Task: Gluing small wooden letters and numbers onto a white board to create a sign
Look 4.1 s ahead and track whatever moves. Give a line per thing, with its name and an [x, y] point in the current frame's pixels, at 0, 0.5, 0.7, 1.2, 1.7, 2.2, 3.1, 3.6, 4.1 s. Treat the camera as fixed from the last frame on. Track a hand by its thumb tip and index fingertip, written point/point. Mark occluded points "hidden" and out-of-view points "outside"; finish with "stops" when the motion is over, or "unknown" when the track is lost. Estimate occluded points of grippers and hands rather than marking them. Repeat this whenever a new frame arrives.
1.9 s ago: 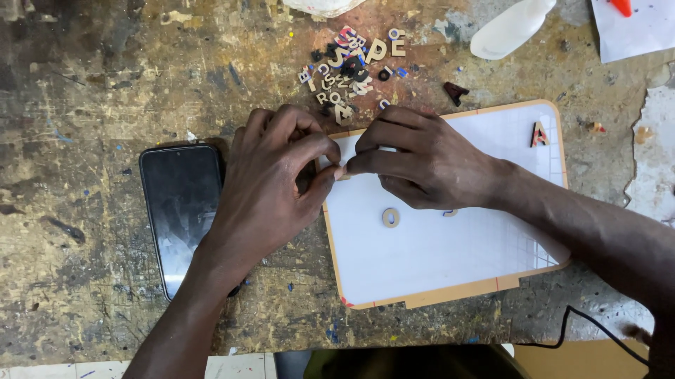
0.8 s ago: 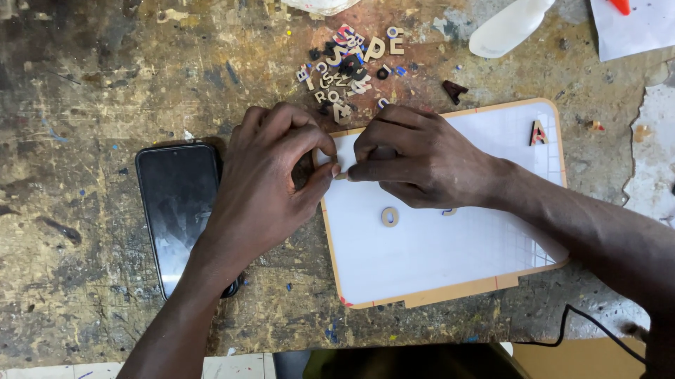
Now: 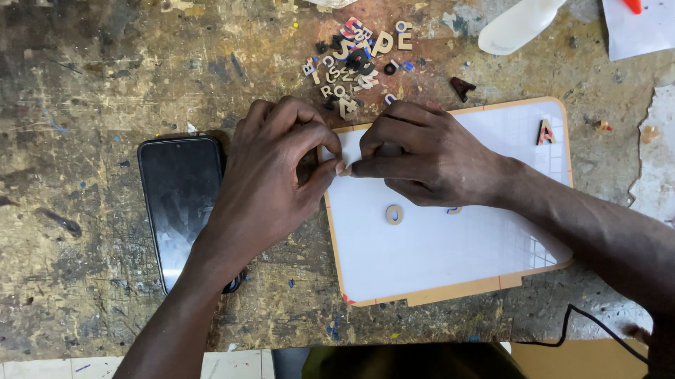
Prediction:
right hand: [379, 162]/[355, 169] [355, 171]/[354, 167] [349, 166]/[350, 165] [349, 167]/[350, 166] [346, 167]/[350, 166] [348, 167]/[352, 166] [354, 164]/[351, 167] [364, 164]/[348, 171] [364, 166]/[348, 172]

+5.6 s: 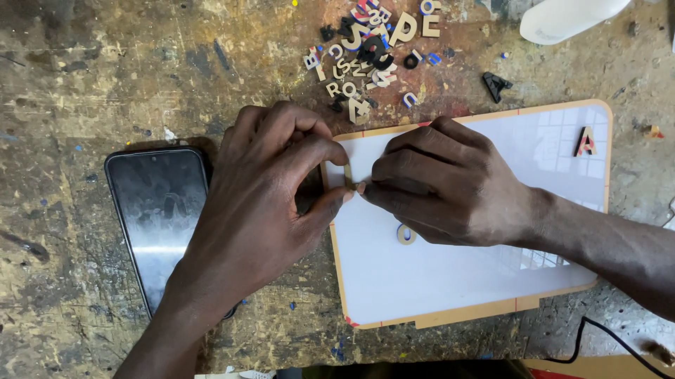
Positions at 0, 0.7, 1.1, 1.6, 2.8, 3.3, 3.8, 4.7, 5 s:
left hand: [345, 194]/[337, 167] [347, 194]/[336, 170] [346, 195]/[335, 167] [350, 196]/[336, 168] [342, 180]/[343, 169] [340, 177]/[343, 168] [342, 179]/[345, 173] [342, 175]/[347, 169] [333, 176]/[342, 173]
right hand: [375, 193]/[366, 189] [394, 180]/[372, 182] [390, 183]/[370, 185] [388, 188]/[364, 184] [386, 187]/[362, 186] [384, 184]/[361, 185] [390, 174]/[385, 173] [378, 189]/[360, 191] [377, 190]/[364, 191]

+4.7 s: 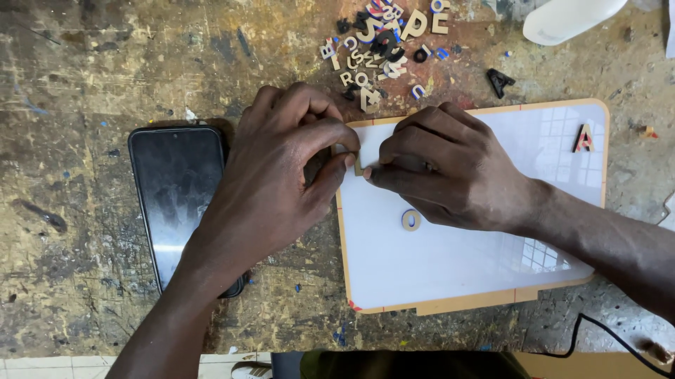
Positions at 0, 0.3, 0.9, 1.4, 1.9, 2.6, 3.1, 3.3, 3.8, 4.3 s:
left hand: [352, 157]/[356, 152] [343, 158]/[351, 156] [351, 153]/[346, 148] [353, 157]/[348, 150] [353, 160]/[348, 152] [354, 161]/[345, 153] [352, 162]/[349, 151] [355, 161]/[352, 152] [351, 152]/[353, 148] [352, 152]/[347, 134]

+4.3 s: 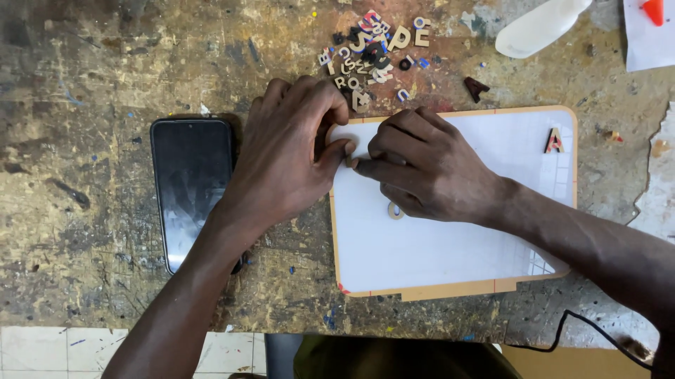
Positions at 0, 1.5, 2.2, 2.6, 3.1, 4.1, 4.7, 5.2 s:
pile of small wooden letters: [369, 59] [369, 59] [369, 59] [369, 59] [394, 55] [375, 60] [393, 51] [400, 55]
thin white applicator stick: hidden hidden [461, 90] [455, 70] [455, 74] [482, 52] [467, 41] [457, 32]
left hand: [343, 146]/[338, 129] [347, 144]/[338, 135] [316, 130]/[330, 126] [358, 96]/[367, 71] [374, 58]/[377, 52] [315, 69]/[327, 51] [353, 80]/[347, 72] [355, 76]/[360, 54]
right hand: [380, 162]/[360, 166] [388, 161]/[353, 156] [453, 88]/[433, 91] [441, 87]/[427, 56] [442, 87]/[432, 65] [460, 67]/[450, 48] [465, 72]/[447, 29] [447, 69]/[448, 1]

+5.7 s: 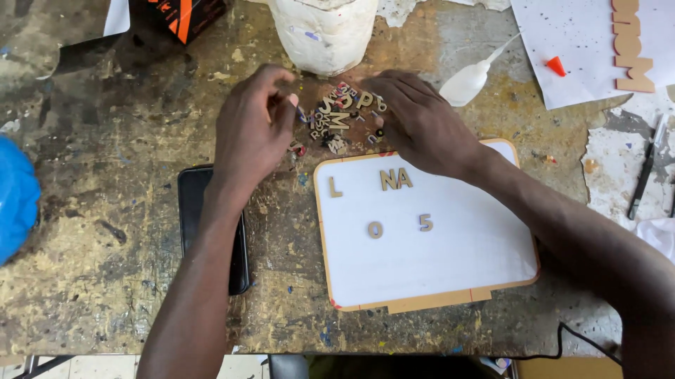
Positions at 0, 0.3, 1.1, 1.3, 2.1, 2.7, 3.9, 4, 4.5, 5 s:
white plastic container: [322, 34] [322, 34] [335, 29] [346, 44] [325, 47] [329, 50] [329, 49] [329, 50] [337, 59] [293, 48]
pile of small wooden letters: [340, 116] [335, 120] [346, 133] stops
thin white applicator stick: [390, 94] [384, 94] [387, 37] hidden hidden [395, 80] [414, 79] [414, 79] hidden hidden
left hand: [293, 106]/[294, 82] [287, 115]/[302, 86] [293, 96]/[291, 79] [269, 67]/[288, 58] [284, 75]/[277, 42] [334, 110]/[264, 28] [296, 76]/[276, 49] [301, 81]/[278, 54] [304, 103]/[271, 51] [307, 84]/[213, 15]
right hand: [390, 121]/[364, 87] [382, 104]/[370, 94] [375, 64]/[360, 39] [385, 101]/[364, 90] [369, 127]/[347, 101] [402, 104]/[394, 90] [398, 89]/[391, 59] [398, 89]/[392, 59] [406, 103]/[414, 34] [414, 94]/[429, 33]

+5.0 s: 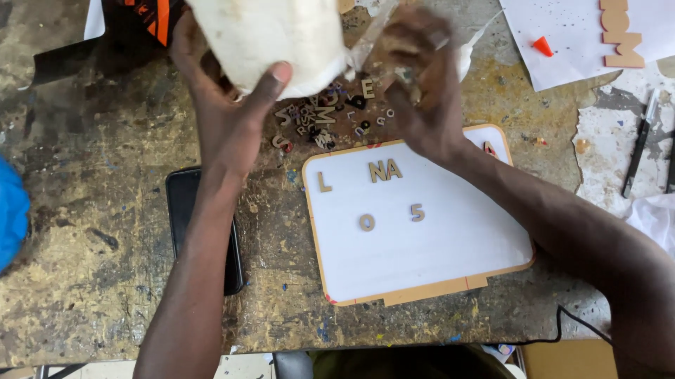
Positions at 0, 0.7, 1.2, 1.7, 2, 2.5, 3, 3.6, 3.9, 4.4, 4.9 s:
white plastic container: [274, 44] [302, 56] [275, 50] [271, 53] [292, 56] [341, 51] [314, 42] [306, 31] stops
thin white applicator stick: hidden [403, 32] [409, 33] [389, 61] [382, 68] [433, 20] [400, 37] [357, 80] [363, 87] hidden hidden
left hand: [288, 79]/[191, 14] [282, 76]/[240, 27] [207, 53]/[242, 25] [190, 52]/[254, 27] [210, 49]/[277, 30] [243, 59]/[279, 43] [235, 59]/[278, 39] [295, 122]/[314, 94] [288, 128]/[300, 116] [293, 129]/[314, 91] [295, 117]/[302, 101]
right hand: [399, 86]/[408, 22] [389, 92]/[379, 8] [378, 85]/[384, 17] [370, 89]/[357, 55] [367, 96]/[351, 51] [393, 59]/outside [369, 87]/outside [359, 108]/[343, 64] [372, 102]/[347, 75] [372, 109]/[343, 77] [355, 106]/[348, 97]

